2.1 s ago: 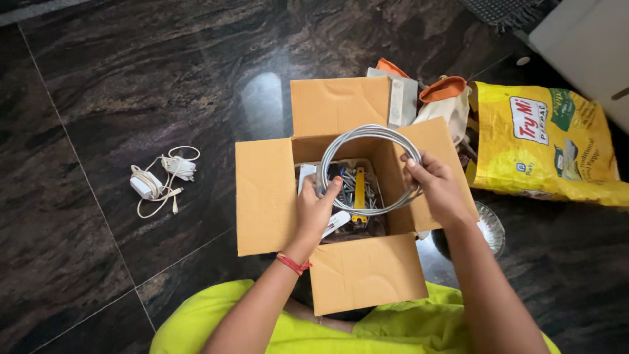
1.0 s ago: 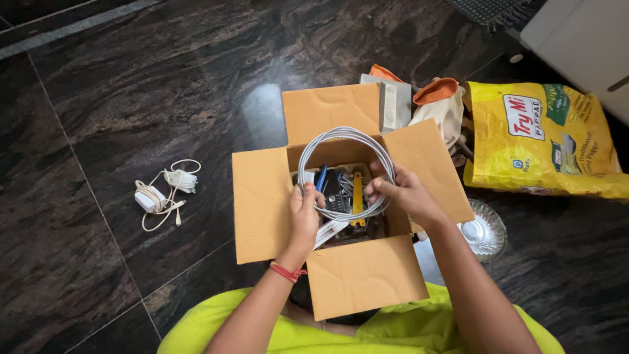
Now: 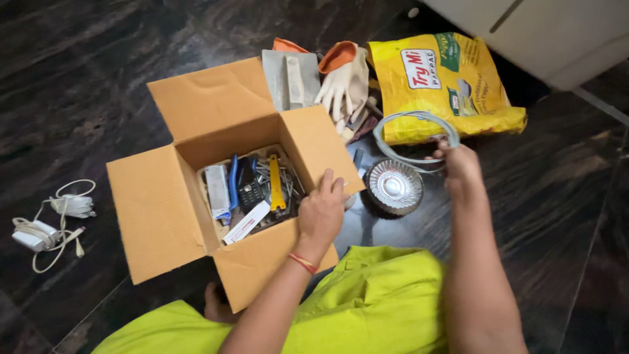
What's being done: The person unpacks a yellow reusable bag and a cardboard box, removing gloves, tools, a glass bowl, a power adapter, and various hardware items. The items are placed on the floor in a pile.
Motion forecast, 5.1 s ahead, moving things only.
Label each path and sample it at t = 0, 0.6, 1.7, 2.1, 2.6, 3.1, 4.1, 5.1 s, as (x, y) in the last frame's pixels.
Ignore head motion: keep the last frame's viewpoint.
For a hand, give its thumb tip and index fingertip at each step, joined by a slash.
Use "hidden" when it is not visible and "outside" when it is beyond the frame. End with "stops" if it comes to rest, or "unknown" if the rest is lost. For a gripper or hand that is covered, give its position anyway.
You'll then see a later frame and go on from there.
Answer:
cardboard box: (238, 185) (195, 180) (195, 182) (191, 184) (195, 181) (197, 186) (236, 181) (242, 184)
coil of steel cable: (416, 140) (378, 142) (319, 169) (298, 173) stops
orange string bundle: hidden (320, 160) (320, 160) (319, 161) (321, 141) (339, 143) (332, 150) (332, 150)
left hand: (347, 196)/(337, 185) (283, 181)/(278, 166) (286, 187)/(265, 151) (284, 188)/(265, 156) (286, 191)/(263, 157) (283, 189)/(261, 154) (190, 188)/(207, 192) (155, 192)/(193, 175)
right hand: (442, 141)/(439, 140) (382, 146)/(381, 145) (341, 167)/(344, 166) (339, 158)/(339, 155) (342, 148)/(341, 147) (350, 143)/(357, 138) (258, 222)/(266, 196) (251, 149)/(247, 149)

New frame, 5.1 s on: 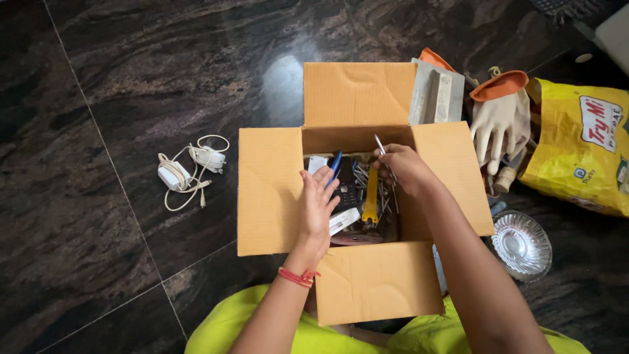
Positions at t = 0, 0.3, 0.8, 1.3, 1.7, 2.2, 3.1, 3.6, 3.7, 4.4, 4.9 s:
cardboard box: (360, 188) (360, 188) (362, 185) (348, 178) (349, 178) (347, 179) (334, 163) (336, 166) (325, 163) (319, 165) (328, 167)
black keypad phone: (345, 187) (345, 187) (345, 187) (345, 187) (345, 187) (324, 185) hidden hidden hidden (431, 228) (431, 228)
thin metal rod: (382, 150) (378, 152) (420, 147) (383, 145) (354, 144) hidden hidden hidden hidden (368, 242) (368, 242)
left hand: (302, 174)/(327, 167) (312, 177)/(327, 161) (307, 184)/(303, 165) (294, 184)/(283, 158) (314, 213)/(288, 201) (313, 212)/(287, 201) (299, 195)/(277, 184) (292, 191)/(273, 178) (278, 186)/(261, 171) (308, 211)/(270, 212) (309, 198)/(250, 204)
right hand: (381, 157)/(375, 155) (375, 165)/(372, 158) (416, 159)/(417, 155) (395, 164)/(414, 153) (353, 153)/(355, 160) (326, 198)/(338, 182) (439, 211)/(445, 220) (436, 201)/(431, 201) (422, 207)/(418, 202) (464, 169)/(460, 160) (346, 211)/(351, 208)

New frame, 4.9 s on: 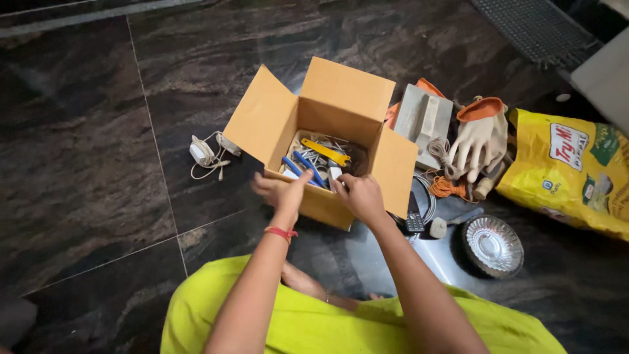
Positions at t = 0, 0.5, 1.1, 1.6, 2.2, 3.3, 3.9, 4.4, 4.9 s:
cardboard box: (325, 152) (332, 156) (325, 152) (317, 148) (297, 143) (304, 140) (306, 143) (304, 144) (306, 138)
yellow utility knife: (326, 152) (326, 152) (306, 134) (432, 112) (369, 200) stops
reddish sanding disc: (337, 159) (337, 159) (337, 159) (337, 159) (337, 159) hidden (310, 126) (377, 207) (375, 193)
small round grey-capped jar: hidden hidden hidden (299, 119) (299, 119) (308, 131) (325, 121) (393, 201) (385, 202)
left hand: (307, 173)/(259, 175) (283, 167)/(274, 170) (276, 165)/(276, 164) (260, 161)/(260, 161) (262, 172)/(256, 166) (270, 183)/(270, 178) (269, 178)/(268, 172) (267, 173)/(262, 163) (268, 175)/(265, 171)
right hand: (334, 181)/(339, 181) (365, 150)/(357, 146) (332, 150)/(335, 150) (440, 140)/(445, 132) (424, 166)/(424, 162) (319, 148)/(334, 129) (329, 143)/(342, 128) (394, 207)/(398, 210) (408, 134)/(408, 132)

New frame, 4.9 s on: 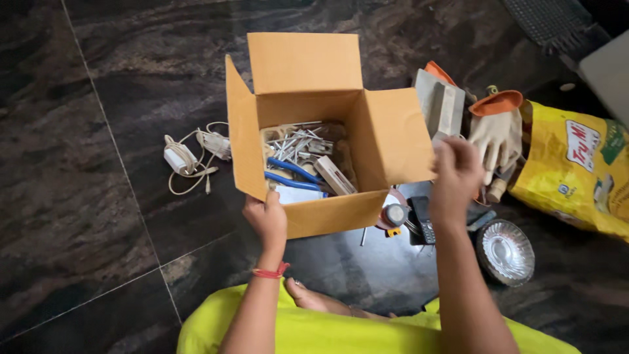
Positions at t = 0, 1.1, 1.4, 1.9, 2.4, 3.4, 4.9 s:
cardboard box: (317, 148) (314, 149) (314, 148) (325, 150) (328, 149) (329, 157) (316, 130)
slim white carton: (335, 176) (400, 151) (460, 195) (452, 191) (435, 186) (431, 206) (431, 206)
left hand: (272, 192)/(269, 187) (276, 190)/(270, 184) (274, 192)/(269, 184) (279, 195)/(246, 191) (345, 201)/(322, 176) (351, 215)/(337, 207) (293, 183)/(281, 154)
right hand: (442, 152)/(442, 150) (411, 153)/(394, 132) (471, 188)/(451, 180) (449, 193)/(452, 181) (415, 202)/(441, 173) (402, 180)/(403, 173) (337, 190)/(324, 176)

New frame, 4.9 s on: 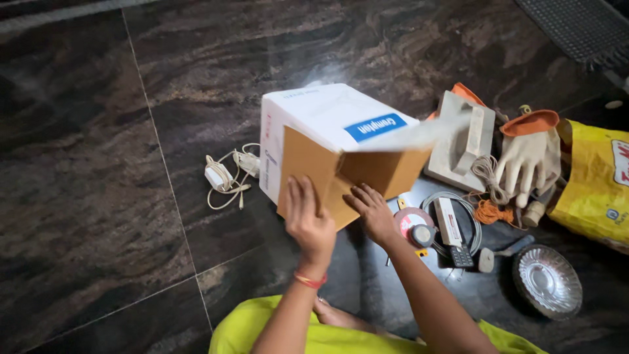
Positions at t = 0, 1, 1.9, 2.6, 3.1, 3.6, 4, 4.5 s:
cardboard box: (339, 152) (382, 179) (410, 196) (425, 193) (418, 188) (438, 182) (403, 165) (395, 123)
left hand: (316, 203)/(305, 176) (349, 212)/(320, 204) (359, 209)/(329, 194) (370, 211)/(342, 187) (344, 199)/(329, 178) (334, 195)/(333, 179) (304, 201)/(316, 192) (245, 187)/(267, 169)
right hand: (361, 210)/(348, 196) (438, 207)/(427, 200) (511, 225)/(503, 203) (526, 234)/(500, 208) (521, 238)/(494, 218) (536, 231)/(510, 219) (454, 257)/(456, 215) (332, 211)/(342, 175)

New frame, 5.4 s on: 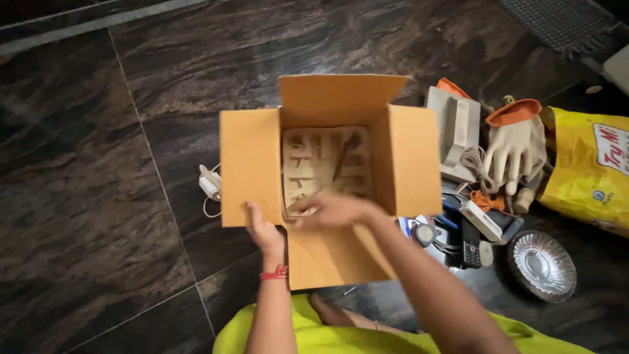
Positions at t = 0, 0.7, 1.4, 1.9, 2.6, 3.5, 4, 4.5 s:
cardboard box: (334, 172) (337, 182) (346, 187) (346, 187) (341, 180) (309, 158) (315, 155) (302, 138)
left hand: (259, 204)/(252, 195) (248, 198)/(253, 186) (256, 205)/(260, 194) (257, 206)/(260, 197) (260, 202)/(264, 192) (273, 192)/(263, 190) (280, 194)/(276, 196) (284, 187)/(277, 186)
right hand: (304, 221)/(295, 207) (344, 169)/(351, 163) (290, 179)/(296, 168) (291, 176)/(298, 170) (357, 152)/(353, 147) (325, 74)/(321, 50) (332, 102)/(323, 89) (400, 115)/(395, 109)

